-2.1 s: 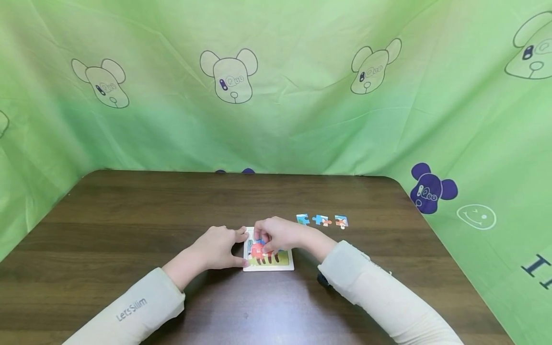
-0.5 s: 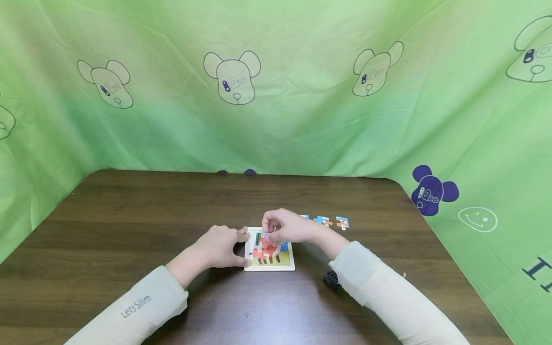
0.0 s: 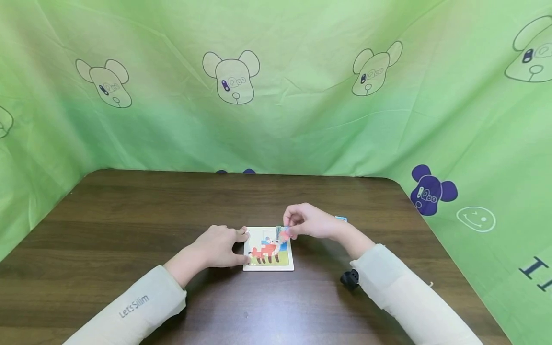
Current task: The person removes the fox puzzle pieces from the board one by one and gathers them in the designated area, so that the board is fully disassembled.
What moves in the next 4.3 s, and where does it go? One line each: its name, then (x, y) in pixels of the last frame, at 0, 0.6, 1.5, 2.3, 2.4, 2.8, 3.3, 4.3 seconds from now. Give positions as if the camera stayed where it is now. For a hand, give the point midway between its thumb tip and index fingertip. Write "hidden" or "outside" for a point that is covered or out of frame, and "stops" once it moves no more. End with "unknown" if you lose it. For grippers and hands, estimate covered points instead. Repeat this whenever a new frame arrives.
puzzle piece with orange fox tail and tree: (284, 234) (307, 231) (311, 240) hidden hidden hidden hidden hidden
right hand: (302, 231) (324, 229) (329, 234) (290, 240) (288, 242) (286, 245) (286, 246) (283, 240)

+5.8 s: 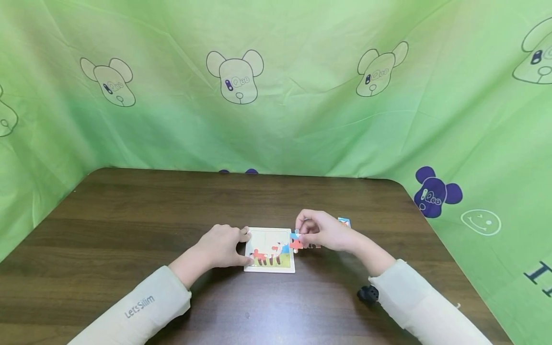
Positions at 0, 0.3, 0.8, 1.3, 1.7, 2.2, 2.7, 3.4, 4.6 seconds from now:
orange and blue fox body puzzle piece: (296, 241) (309, 237) (331, 239) (335, 243) stops
right hand: (313, 237) (327, 230) (348, 231) (352, 236) (351, 236) (345, 235) (308, 241) (295, 248) (297, 243)

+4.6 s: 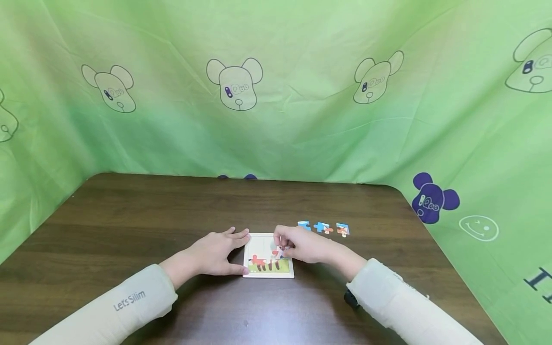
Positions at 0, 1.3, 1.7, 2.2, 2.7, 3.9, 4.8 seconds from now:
white and blue fox chest puzzle piece: (279, 252) (302, 249) (315, 246) (334, 242) (348, 245) (353, 248) hidden
right hand: (295, 250) (315, 247) (330, 243) (348, 240) (359, 241) (370, 242) (312, 240)

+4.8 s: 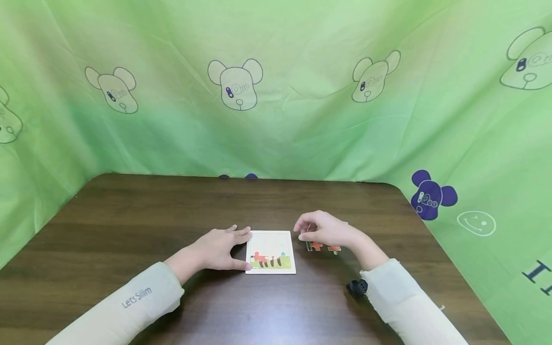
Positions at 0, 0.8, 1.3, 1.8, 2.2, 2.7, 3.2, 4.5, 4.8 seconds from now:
green and orange corner puzzle piece: (257, 262) (257, 262) (257, 262) (257, 262) (258, 261) (257, 261) (259, 260) (280, 255) (292, 253)
right hand: (313, 236) (277, 255) (278, 258) (276, 257) (276, 255) (276, 255) (277, 253) (297, 248) (310, 246)

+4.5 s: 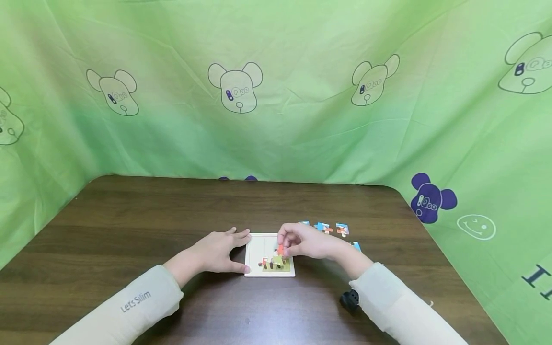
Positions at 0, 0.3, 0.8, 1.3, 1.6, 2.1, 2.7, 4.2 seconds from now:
green and orange corner puzzle piece: (279, 258) (291, 256) (307, 259) (316, 265) (318, 268) (321, 270) stops
right hand: (296, 251) (309, 249) (325, 252) (333, 258) (335, 262) (337, 263) (325, 257) (290, 265)

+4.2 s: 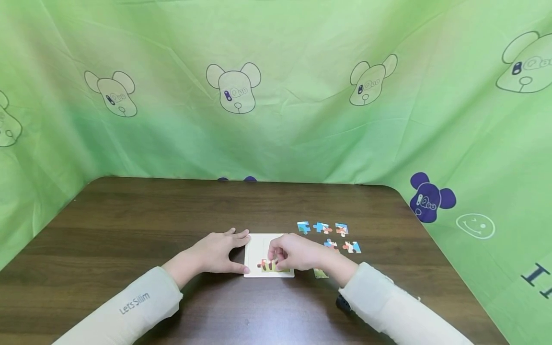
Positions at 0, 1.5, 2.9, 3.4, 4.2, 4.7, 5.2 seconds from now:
green puzzle piece with fox legs: (268, 265) (268, 265) (319, 254) (337, 261) (342, 268) stops
right hand: (290, 265) (288, 263) (340, 252) (356, 258) (362, 265) (360, 264) (349, 257)

